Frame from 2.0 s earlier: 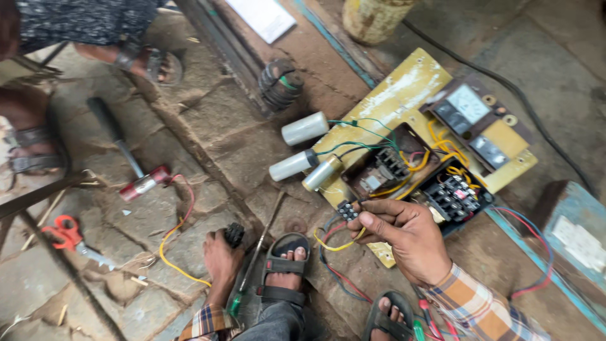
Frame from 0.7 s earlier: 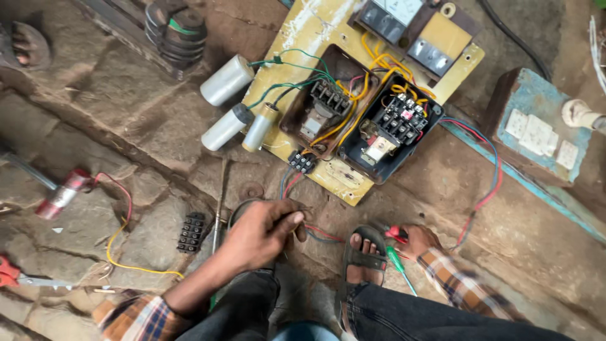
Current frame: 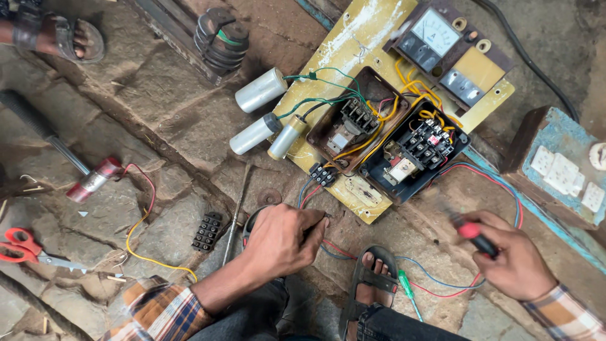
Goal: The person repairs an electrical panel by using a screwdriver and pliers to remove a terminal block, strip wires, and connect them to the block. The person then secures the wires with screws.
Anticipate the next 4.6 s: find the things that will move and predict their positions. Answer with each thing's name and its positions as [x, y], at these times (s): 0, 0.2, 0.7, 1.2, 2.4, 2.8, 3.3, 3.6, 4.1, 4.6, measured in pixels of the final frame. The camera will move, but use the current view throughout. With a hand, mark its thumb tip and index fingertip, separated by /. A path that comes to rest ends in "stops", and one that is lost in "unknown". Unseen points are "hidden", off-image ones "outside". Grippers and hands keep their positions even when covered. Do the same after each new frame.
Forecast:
red-handled pliers: [471, 231] [405, 223] [395, 217] [397, 217] [377, 211] [376, 213] [375, 211] [374, 210] [384, 221] [373, 213]
left hand: [325, 225]/[315, 230] [321, 227]/[313, 236] [321, 224]/[307, 235] [321, 221]/[307, 234] [305, 213]/[296, 223] [306, 215]/[295, 224] [305, 214]/[297, 217] [306, 216]/[301, 208] [297, 224]/[301, 196] [301, 221]/[302, 199]
right hand: [472, 255]/[460, 238] [451, 250]/[429, 218] [432, 234]/[424, 212] [432, 233]/[426, 213] [414, 226]/[407, 210] [415, 226]/[407, 213] [418, 237]/[399, 209] [419, 237]/[397, 208] [436, 262]/[394, 225] [425, 244]/[392, 209]

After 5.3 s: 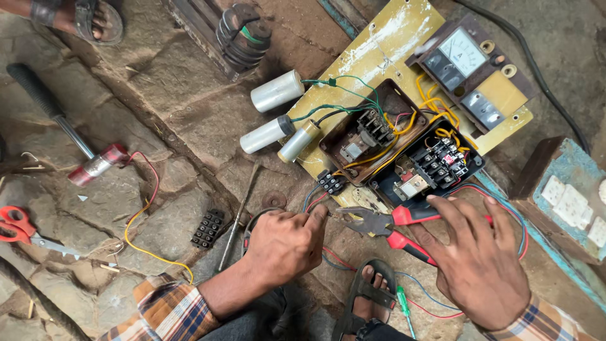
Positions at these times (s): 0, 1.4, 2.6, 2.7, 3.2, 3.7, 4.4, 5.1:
black terminal block: [207, 229] [207, 229] [207, 229] [207, 229] [207, 229] [207, 229] [207, 229] [295, 219]
red-handled pliers: [392, 226] [388, 239] [387, 247] [391, 249] [413, 272] [419, 272] [398, 256] [398, 256]
short yellow wire: hidden [244, 235] [264, 202] [264, 202] [303, 277] [294, 285] [164, 282] [201, 246]
left hand: [313, 233]/[319, 206] [309, 235]/[317, 203] [312, 236]/[324, 202] [309, 229]/[325, 196] [296, 208]/[308, 202] [282, 203]/[303, 216] [139, 234]/[148, 224] [233, 223]/[239, 216]
right hand: [442, 261]/[411, 220] [444, 282]/[403, 243] [444, 288]/[416, 280] [452, 289]/[416, 275] [426, 292]/[413, 284] [416, 293]/[412, 281] [254, 243]/[253, 234] [296, 237]/[299, 206]

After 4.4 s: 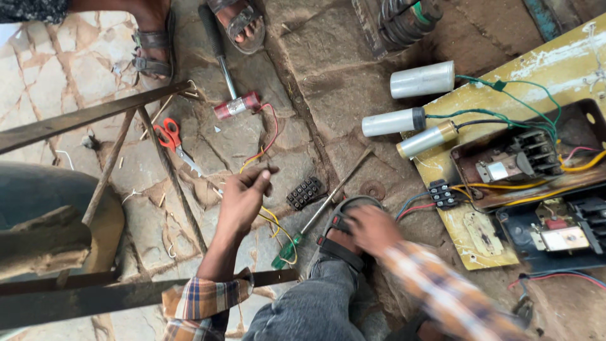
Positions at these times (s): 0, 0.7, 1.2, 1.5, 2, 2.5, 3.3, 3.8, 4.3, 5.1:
black terminal block: [305, 193] [398, 217] [418, 213] [423, 205] [421, 216] [421, 206] [415, 206] [411, 205] [410, 202] [395, 209]
short yellow wire: [275, 222] [311, 205] [335, 194] [317, 189] [307, 211] [314, 204] [334, 201] [332, 204] [331, 213] [342, 205]
left hand: [270, 173]/[277, 168] [345, 196]/[351, 191] [386, 210]/[397, 204] [382, 210]/[391, 201] [380, 214]/[386, 208] [388, 210]/[391, 201] [408, 222]/[414, 211] [405, 221]/[408, 211] [399, 219]/[400, 215] [386, 199]/[387, 207]
right hand: [348, 222]/[350, 213] [393, 235]/[409, 206] [413, 241]/[441, 203] [423, 238]/[456, 186] [445, 207]/[424, 194] [432, 194]/[424, 199] [430, 197]/[423, 194] [429, 197]/[416, 195] [431, 198]/[414, 193] [412, 202]/[396, 207]

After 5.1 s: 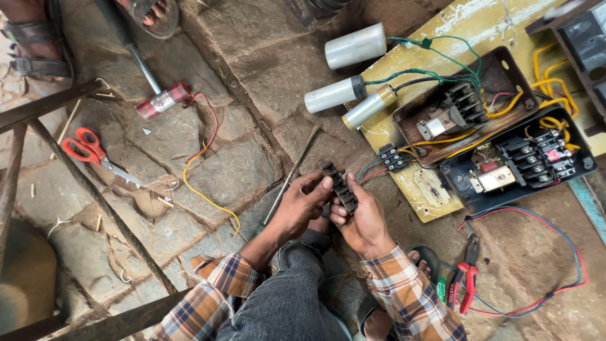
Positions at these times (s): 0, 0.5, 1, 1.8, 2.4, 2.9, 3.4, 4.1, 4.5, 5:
black terminal block: [339, 188] [318, 182] [314, 183] [304, 189] [189, 188] [321, 170] [328, 161] [261, 145] [249, 145] [247, 144]
short yellow wire: [282, 197] [287, 190] [293, 200] [271, 196] [246, 224] [310, 197] [319, 186] [274, 170] [271, 174] [270, 174]
small green tester screwdriver: [441, 291] [441, 291] [441, 291] [441, 291] [441, 291] [441, 291] [399, 254] [350, 212] [330, 216] [311, 207]
left hand: [327, 181]/[331, 187] [312, 176]/[319, 171] [325, 186]/[310, 171] [292, 176]/[313, 171] [128, 190]/[172, 159] [285, 152]/[323, 156] [275, 145]/[330, 139] [221, 145]/[247, 128] [219, 151]/[235, 130] [216, 157]/[230, 133]
right hand: [354, 177]/[340, 185] [337, 201]/[337, 191] [329, 198]/[330, 193] [345, 198]/[337, 191] [291, 224]/[291, 218] [476, 310]/[476, 300] [493, 314]/[489, 294] [380, 238]/[384, 226] [350, 236]/[360, 202] [341, 235]/[332, 216]

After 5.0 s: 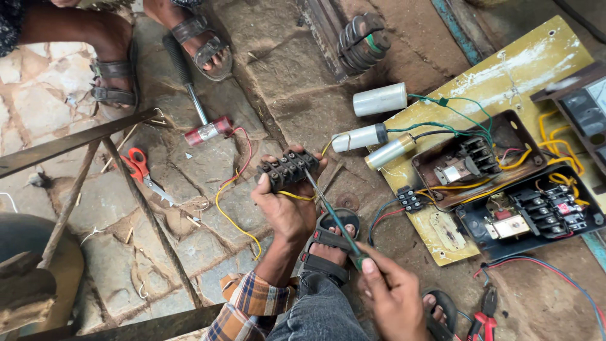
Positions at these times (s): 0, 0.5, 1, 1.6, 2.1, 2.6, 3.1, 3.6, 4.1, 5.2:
black terminal block: [289, 170] [293, 167] [327, 183] [401, 198] [397, 195] [396, 194] [400, 193] [401, 192] [397, 192] [377, 203]
short yellow wire: [305, 197] [309, 198] [317, 201] [312, 197] [308, 193] [297, 193] [295, 196] hidden hidden [367, 262]
small green tester screwdriver: [341, 227] [330, 225] [438, 186] [464, 174] [464, 170] [471, 167] [475, 170] [483, 189] [457, 200] [441, 181]
left hand: [262, 177]/[275, 158] [258, 174]/[278, 156] [289, 160]/[328, 161] [373, 208]/[342, 175] [374, 207]/[382, 196] [379, 204]/[385, 192] [377, 211]/[382, 193] [382, 209]/[379, 216] [384, 207]/[371, 209] [361, 205]/[360, 190]
right hand: [362, 262]/[353, 244] [351, 267]/[337, 248] [417, 227]/[418, 232] [401, 221]/[429, 219] [398, 223]/[430, 218] [396, 221]/[428, 217] [395, 219]/[429, 219] [392, 213]/[423, 214] [384, 213]/[419, 203] [384, 224]/[408, 213]

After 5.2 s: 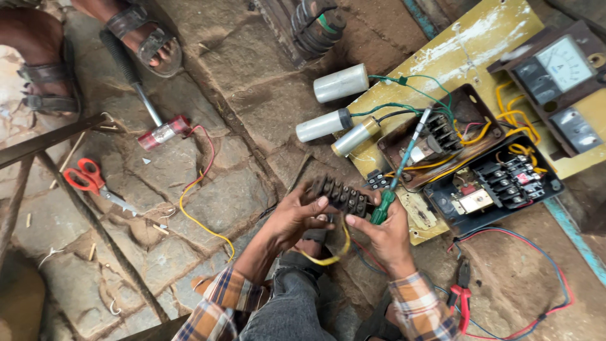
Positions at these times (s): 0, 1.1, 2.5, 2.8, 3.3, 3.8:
black terminal block: [341, 196] [281, 166] [257, 150] [254, 150] [312, 235] [250, 191]
short yellow wire: [339, 254] [356, 214] stops
small green tester screwdriver: [401, 168] [346, 184] [309, 202] [305, 212] [329, 226] [364, 237]
left hand: [325, 200]/[325, 184] [246, 164]/[278, 152] [230, 152]/[238, 145] [214, 145]/[230, 138] [311, 204]/[321, 211] [243, 164]/[249, 176]
right hand: [349, 216]/[372, 202] [363, 220]/[363, 187] [337, 255]/[334, 224] [335, 248]/[323, 225] [338, 231]/[334, 244] [355, 239]/[359, 236]

